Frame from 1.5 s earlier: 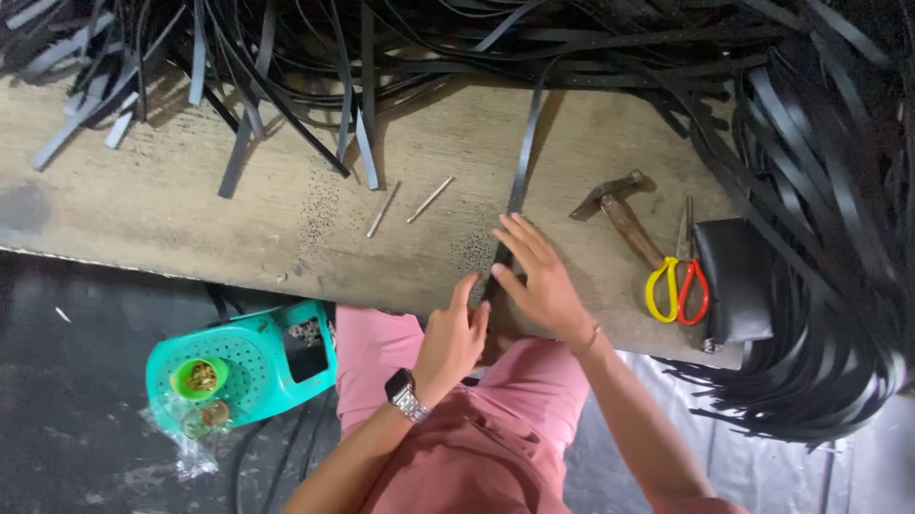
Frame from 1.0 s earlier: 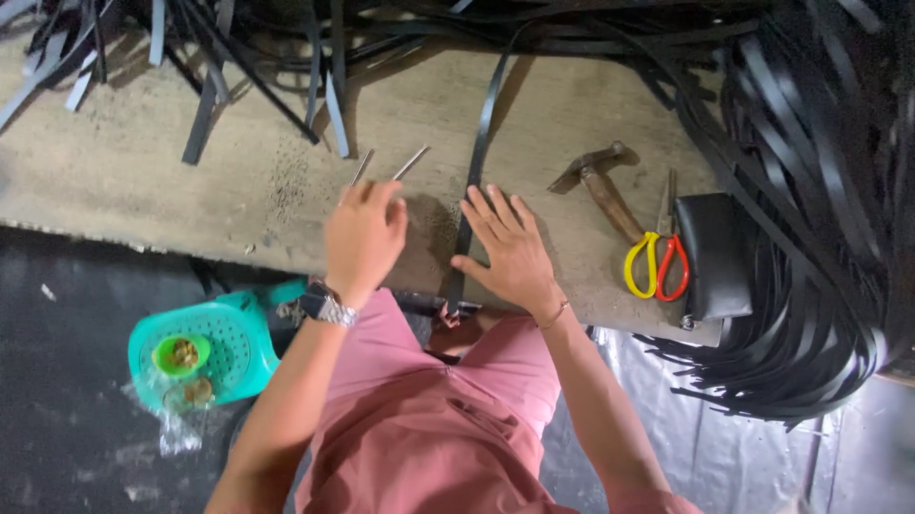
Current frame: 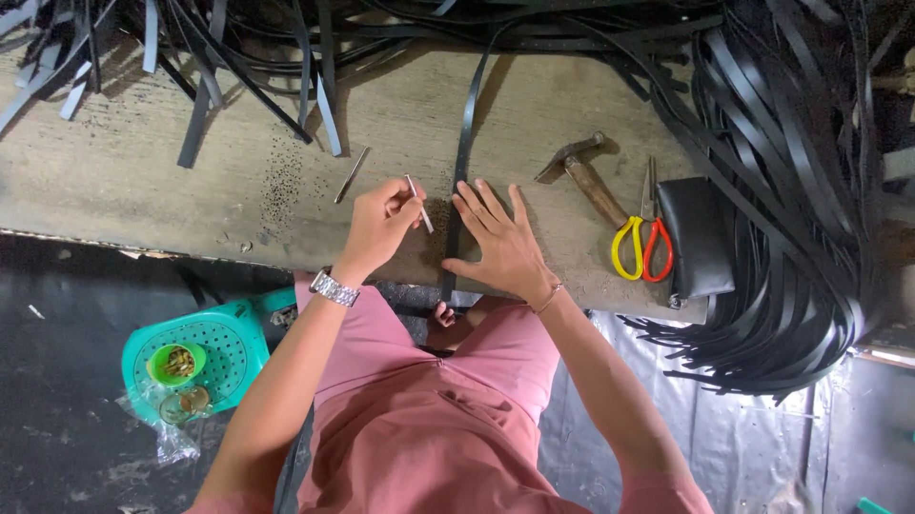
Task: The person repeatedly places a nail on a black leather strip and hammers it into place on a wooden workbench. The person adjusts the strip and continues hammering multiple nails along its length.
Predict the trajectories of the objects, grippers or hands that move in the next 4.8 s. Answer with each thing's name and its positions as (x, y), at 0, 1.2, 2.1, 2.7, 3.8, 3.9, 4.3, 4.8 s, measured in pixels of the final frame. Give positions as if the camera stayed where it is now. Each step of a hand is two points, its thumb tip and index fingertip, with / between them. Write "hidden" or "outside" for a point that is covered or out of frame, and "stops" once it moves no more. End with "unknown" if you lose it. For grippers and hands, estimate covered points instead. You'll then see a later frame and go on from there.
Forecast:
wooden-handled hammer: (588, 180) (588, 180) (588, 180) (587, 182) (508, 229) (530, 222) (517, 219) (567, 193)
shiny nail-like metal punch: (419, 203) (444, 192) (443, 198) (461, 214) (455, 220) (457, 226) stops
left hand: (415, 204)/(422, 200) (443, 196)/(447, 199) (450, 204)/(457, 211) (464, 220)/(466, 223) (468, 220)/(460, 230) (466, 224)/(464, 232) stops
right hand: (440, 263)/(452, 195) (436, 269)/(449, 198) (438, 271)/(452, 200) (575, 198)/(600, 188) (499, 255)/(521, 258) (520, 248)/(548, 253) (512, 240)/(529, 255) (499, 229)/(509, 185)

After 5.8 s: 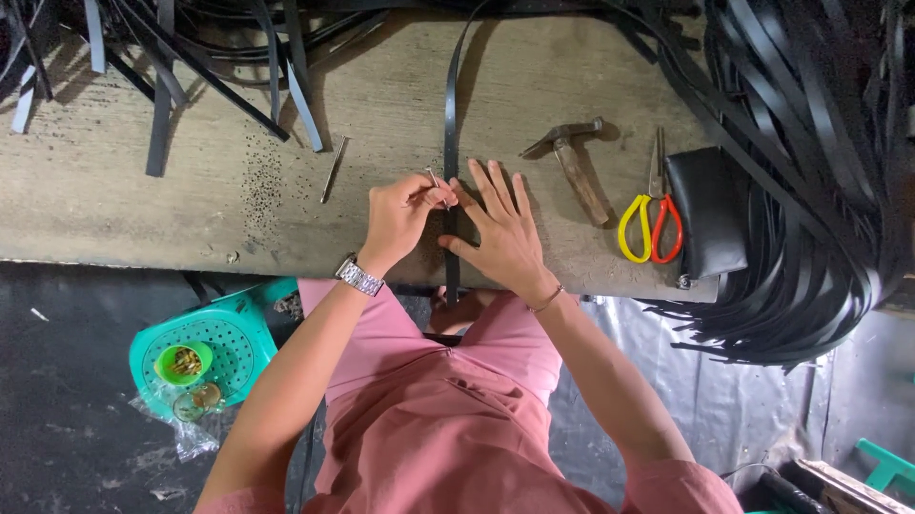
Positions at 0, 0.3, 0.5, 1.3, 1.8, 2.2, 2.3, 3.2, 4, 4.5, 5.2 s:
wooden-handled hammer: (575, 167) (575, 167) (575, 167) (545, 187) (608, 185) (625, 181) (527, 184) (567, 156) (567, 156) (567, 156) (506, 217)
shiny nail-like metal punch: (437, 188) (441, 192) (442, 192) (465, 201) (464, 197) (466, 195) (467, 198) (428, 180) (439, 182) (450, 185) (463, 200)
left hand: (449, 185)/(449, 189) (451, 187)/(452, 191) (452, 191)/(452, 193) (463, 205)/(461, 212) (461, 203)/(462, 214) (458, 202)/(464, 210) (463, 201)/(466, 208) (418, 164)/(429, 170) (446, 176)/(450, 182) (454, 190)/(455, 197) (455, 198)/(462, 213)
right hand: (436, 241)/(449, 180) (436, 241)/(450, 182) (437, 240)/(451, 181) (536, 212)/(555, 216) (548, 223)/(558, 210) (584, 212)/(575, 231) (518, 203)/(543, 203) (438, 223)/(451, 186) (437, 239)/(452, 178) (525, 178)/(563, 146) (510, 235)/(534, 236)

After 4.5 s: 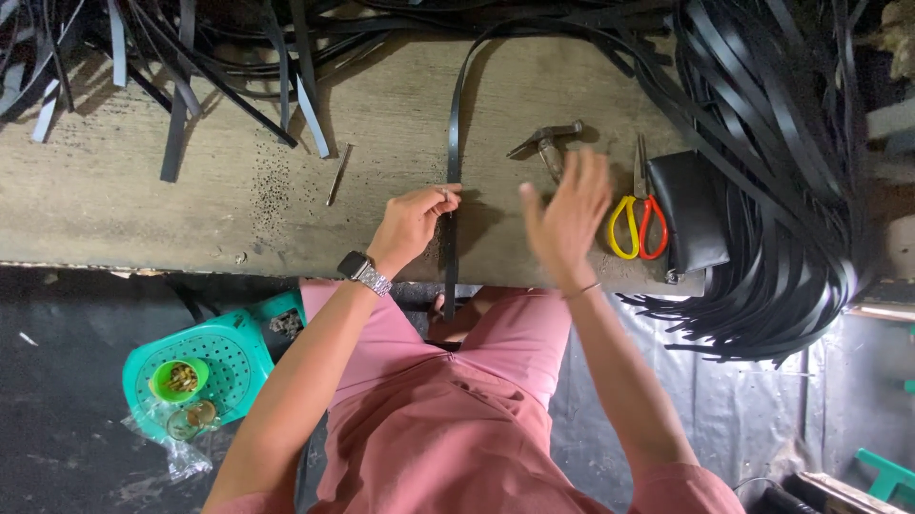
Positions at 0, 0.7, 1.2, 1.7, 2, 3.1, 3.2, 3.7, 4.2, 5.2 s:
wooden-handled hammer: (553, 163) (503, 224) (512, 215) (520, 204) (510, 220) (565, 163) stops
shiny nail-like metal punch: (449, 197) (461, 212) (464, 212) (467, 203) (465, 204) (465, 212) (459, 212) (418, 183) (437, 196) (448, 199)
left hand: (453, 201)/(454, 208) (453, 210)/(460, 224) (451, 212)/(461, 224) (453, 212)/(462, 222) (454, 209)/(462, 222) (467, 217)/(464, 222) (467, 218)/(462, 220) (421, 177)/(426, 181) (447, 192)/(450, 193) (453, 201)/(454, 213)
right hand: (518, 190)/(552, 160) (507, 241)/(530, 242) (507, 242)/(526, 242) (518, 241)/(543, 238) (532, 248)/(544, 250) (495, 208)/(499, 176) (465, 225)/(455, 185) (440, 227)/(447, 187) (438, 241)/(449, 194) (489, 209)/(513, 169)

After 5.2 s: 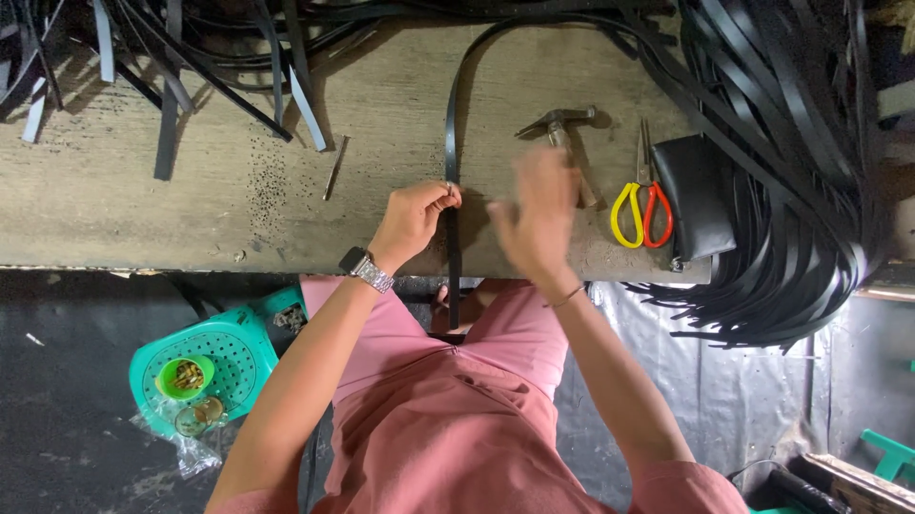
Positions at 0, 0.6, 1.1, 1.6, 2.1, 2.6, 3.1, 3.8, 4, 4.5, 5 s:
wooden-handled hammer: (565, 148) (581, 173) (573, 208) (510, 198) (519, 209) (497, 240) (574, 219) (514, 211) (567, 154) stops
shiny nail-like metal punch: (450, 193) (462, 201) (463, 200) (461, 198) (464, 195) (459, 196) (462, 200) (464, 203) (461, 203) (456, 202) (413, 162)
left hand: (456, 194)/(457, 206) (456, 198)/(461, 211) (459, 201)/(463, 213) (456, 202)/(462, 213) (454, 203)/(461, 214) (452, 205)/(455, 216) (460, 209)/(460, 220) (461, 207)/(456, 217) (461, 205)/(457, 215) (464, 204)/(462, 201) (412, 156)/(418, 158)
right hand: (492, 202)/(516, 160) (563, 208)/(579, 208) (540, 243)/(557, 239) (510, 238)/(537, 242) (510, 251)/(533, 250) (504, 264)/(530, 249) (515, 256)/(534, 265) (517, 248)/(540, 241) (561, 185)/(583, 184) (448, 224)/(454, 176) (441, 228)/(451, 174)

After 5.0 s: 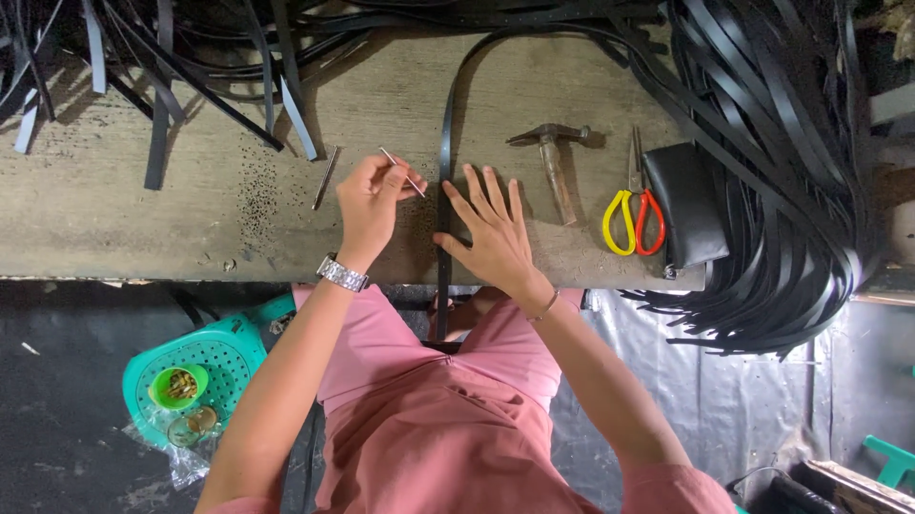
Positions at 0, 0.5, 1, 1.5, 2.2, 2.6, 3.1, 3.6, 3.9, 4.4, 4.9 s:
wooden-handled hammer: (556, 170) (556, 170) (556, 170) (551, 166) (546, 151) (488, 211) (504, 203) (542, 190) (498, 210) (556, 187) (524, 190)
shiny nail-like metal punch: (403, 173) (433, 191) (437, 193) (448, 204) (451, 205) (452, 207) (454, 206) (452, 209) (448, 209) (450, 205) (447, 198)
left hand: (402, 167)/(409, 169) (438, 185)/(440, 190) (445, 190)/(445, 196) (453, 203)/(448, 208) (450, 209)/(452, 212) stops
right hand: (432, 237)/(442, 184) (430, 248)/(442, 189) (432, 247)/(443, 189) (538, 183)/(570, 161) (539, 177)/(558, 179) (487, 238)/(508, 228) (505, 231)/(525, 235) (532, 227)/(549, 235) (505, 238)/(533, 246) (550, 226)/(564, 244) (515, 227)/(544, 234)

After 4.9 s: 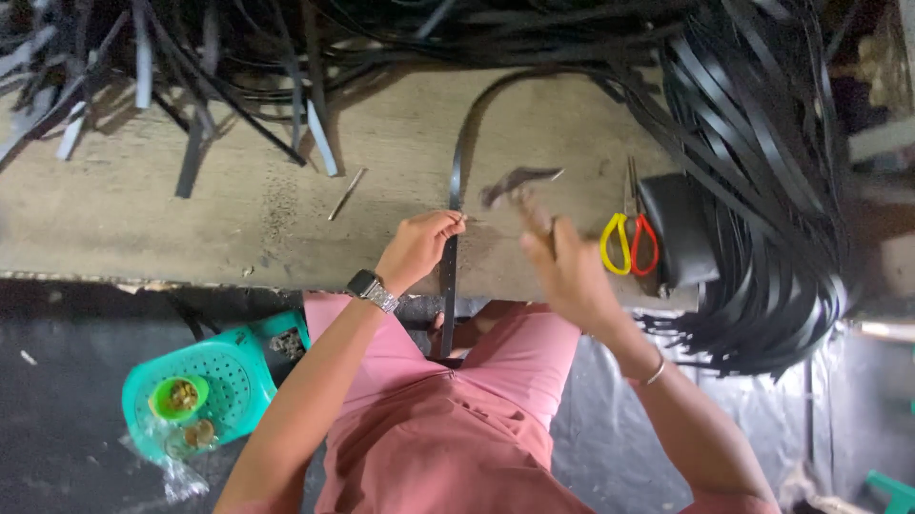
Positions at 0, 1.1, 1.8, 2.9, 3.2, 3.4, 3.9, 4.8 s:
wooden-handled hammer: (532, 213) (573, 183) (573, 183) (573, 183) (573, 183) (573, 183) (573, 183) (521, 217)
shiny nail-like metal punch: (459, 221) (442, 215) (434, 199) (441, 208) (443, 210) (446, 211) (457, 219) (465, 217)
left hand: (459, 235)/(462, 240) (446, 213)/(449, 216) (435, 189)/(437, 193) (438, 198)/(442, 202) (443, 202)/(446, 205) (448, 205)/(450, 207) (458, 215)/(461, 223) (452, 219)/(459, 233)
right hand: (524, 246)/(551, 254) (447, 250)/(455, 223) (444, 265)/(458, 214) (444, 265)/(456, 215) (445, 266)/(457, 217) (445, 265)/(457, 217) (542, 202)/(573, 177) (521, 243)/(540, 246)

